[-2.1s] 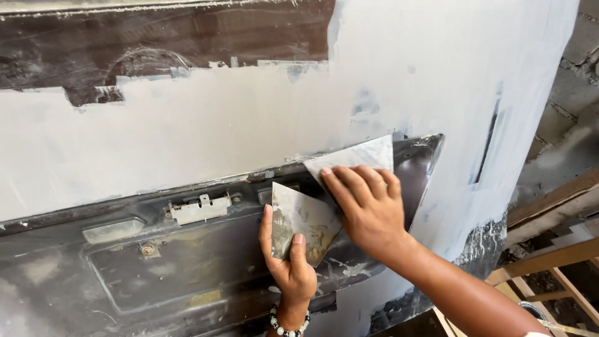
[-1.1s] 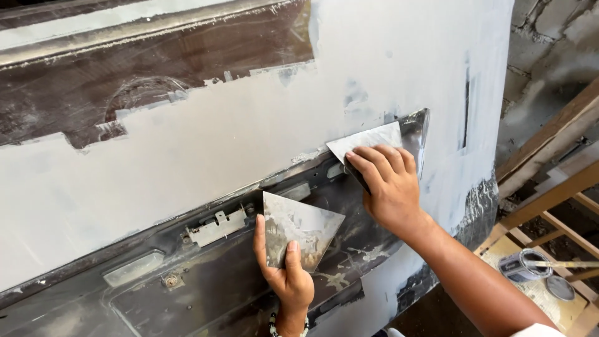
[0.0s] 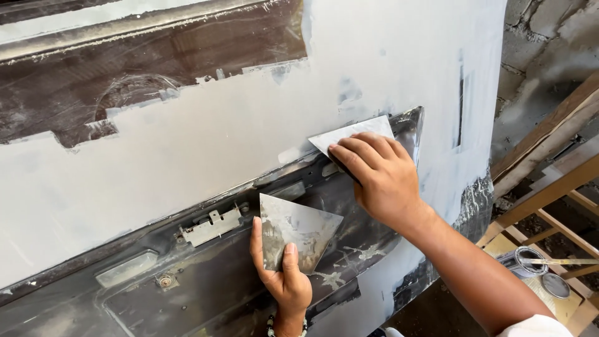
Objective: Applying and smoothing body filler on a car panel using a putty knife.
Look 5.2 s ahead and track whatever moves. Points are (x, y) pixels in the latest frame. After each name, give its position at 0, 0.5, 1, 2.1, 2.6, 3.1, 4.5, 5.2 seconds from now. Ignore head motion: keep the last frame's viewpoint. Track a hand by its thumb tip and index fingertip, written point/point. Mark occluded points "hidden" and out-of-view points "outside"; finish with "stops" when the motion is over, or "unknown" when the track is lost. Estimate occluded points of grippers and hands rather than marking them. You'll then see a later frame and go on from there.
metal putty knife with stained blade: (294, 230) (294, 232) (292, 232) (288, 232) (290, 233) (296, 233) (309, 225) (315, 221)
metal putty knife with dark grip edge: (354, 146) (347, 145) (334, 154) (340, 160) (337, 168) (361, 151) (391, 138) (383, 149)
left hand: (288, 248)/(258, 220) (288, 249)/(257, 221) (287, 250)/(254, 221) (282, 250)/(250, 224) (287, 248)/(255, 221) (289, 250)/(259, 223) (305, 241)/(272, 215) (311, 239)/(278, 215)
right hand: (359, 168)/(335, 144) (351, 172)/(327, 148) (334, 182)/(312, 159) (340, 188)/(319, 171) (335, 197)/(315, 178) (362, 175)/(341, 156) (382, 158)/(377, 147) (382, 169)/(373, 160)

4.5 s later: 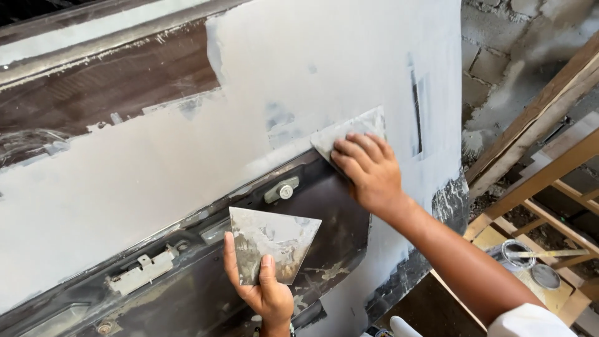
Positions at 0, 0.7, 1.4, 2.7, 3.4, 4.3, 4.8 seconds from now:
metal putty knife with stained blade: (270, 242) (276, 237) (273, 242) (260, 249) (253, 251) (258, 262) (263, 263)
metal putty knife with dark grip edge: (351, 140) (343, 153) (339, 143) (315, 147) (323, 168) (330, 264) (343, 280)
left hand: (265, 259)/(227, 235) (273, 256)/(234, 235) (271, 262)/(231, 241) (256, 269)/(218, 245) (249, 270)/(211, 249) (245, 276)/(215, 238) (249, 278)/(219, 242)
right hand: (344, 163)/(336, 152) (344, 175)/(333, 167) (342, 167)/(314, 148) (316, 177)/(287, 153) (322, 191)/(297, 172) (338, 275)/(320, 254) (351, 274)/(335, 262)

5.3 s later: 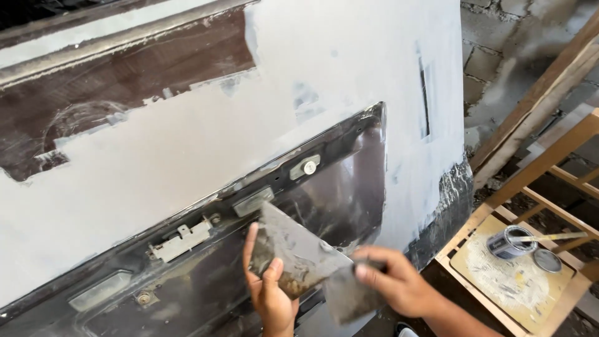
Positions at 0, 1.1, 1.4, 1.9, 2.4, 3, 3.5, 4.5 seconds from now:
metal putty knife with stained blade: (291, 253) (395, 265) (402, 265) (381, 278) (396, 248) (384, 247) (384, 248) (373, 255)
metal putty knife with dark grip edge: (351, 292) (426, 237) (420, 245) (398, 253) (414, 227) (398, 226) (400, 227) (393, 234)
left hand: (279, 262)/(253, 227) (373, 254)/(380, 249) (379, 256)/(385, 255) (355, 264)/(359, 269) (374, 237)/(381, 233) (361, 237)/(367, 236) (361, 236)/(369, 235) (349, 240)/(360, 239)
right hand: (363, 262)/(352, 259) (436, 231)/(427, 230) (438, 233)/(411, 234) (407, 179)/(426, 163) (382, 224)/(396, 204) (412, 185)/(427, 169) (408, 195)/(426, 181) (385, 229)/(406, 212)

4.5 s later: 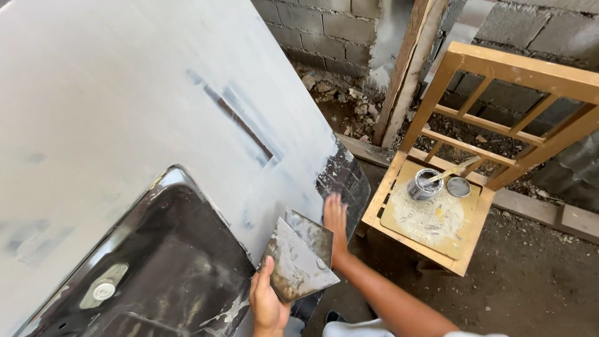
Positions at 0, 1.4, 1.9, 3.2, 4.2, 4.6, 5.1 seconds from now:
metal putty knife with stained blade: (296, 266) (287, 196) (330, 180) (304, 183) (302, 188) (301, 192) (296, 198)
metal putty knife with dark grip edge: (314, 236) (361, 184) (347, 173) (276, 33) (293, 75) (303, 90) (314, 109)
left hand: (265, 260)/(280, 250) (281, 218)/(288, 213) (334, 180)/(320, 165) (299, 199)/(297, 188) (295, 206)/(294, 194) (295, 210)/(291, 198) (290, 216)/(290, 205)
right hand: (315, 221)/(332, 198) (368, 178)/(358, 175) (350, 169)/(338, 159) (287, 52)/(258, 36) (297, 102)/(269, 86) (311, 116)/(282, 103) (322, 133)/(294, 122)

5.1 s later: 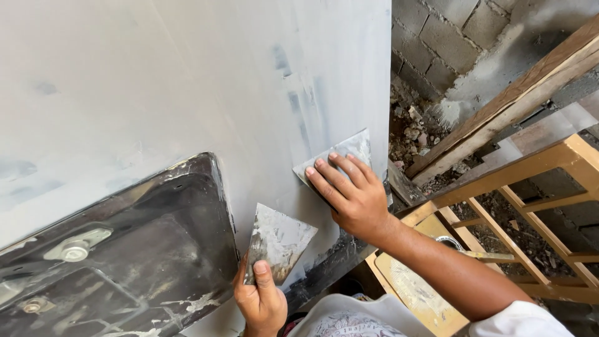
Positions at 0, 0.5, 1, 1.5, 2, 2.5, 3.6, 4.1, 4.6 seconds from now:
metal putty knife with stained blade: (276, 242) (277, 239) (276, 233) (275, 236) (276, 235) (272, 236) (274, 247) (273, 251) (256, 240)
metal putty knife with dark grip edge: (337, 164) (333, 191) (305, 68) (291, 54) (313, 75) (312, 95) (320, 163) (315, 177) (313, 277)
left hand: (259, 260)/(266, 244) (259, 255)/(265, 239) (255, 251)/(265, 242) (255, 255)/(265, 242) (255, 253)/(270, 250) (252, 255)/(264, 248) (253, 267)/(266, 260) (249, 268)/(266, 281) (221, 256)/(231, 242)
right hand: (334, 191)/(309, 169) (338, 212)/(314, 195) (341, 92)/(302, 62) (321, 70)/(276, 42) (315, 111)/(275, 77) (320, 116)/(285, 92) (320, 187)/(294, 164) (319, 193)/(298, 180) (321, 277)/(302, 262)

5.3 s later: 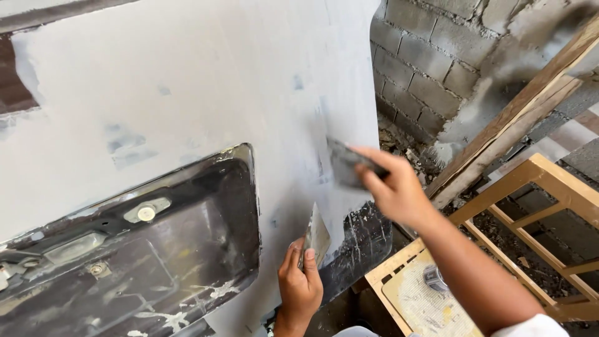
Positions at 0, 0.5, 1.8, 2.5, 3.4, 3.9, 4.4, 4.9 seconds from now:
metal putty knife with stained blade: (315, 239) (308, 239) (299, 236) (298, 235) (295, 236) (286, 236) (282, 245) (304, 240)
metal putty knife with dark grip edge: (350, 165) (323, 89) (328, 101) (334, 124) (307, 100) (321, 146) (343, 217) (371, 271)
left hand: (308, 248)/(310, 234) (293, 249)/(300, 238) (284, 247)/(293, 237) (281, 246)/(290, 238) (278, 248)/(289, 246) (270, 248)/(280, 246) (253, 254)/(266, 250) (275, 241)/(288, 238)
right hand: (362, 172)/(345, 150) (342, 104)/(319, 84) (323, 123)/(306, 101) (329, 145)/(317, 123) (310, 118)/(291, 98) (314, 170)/(300, 148) (350, 224)/(337, 208) (382, 267)/(374, 259)

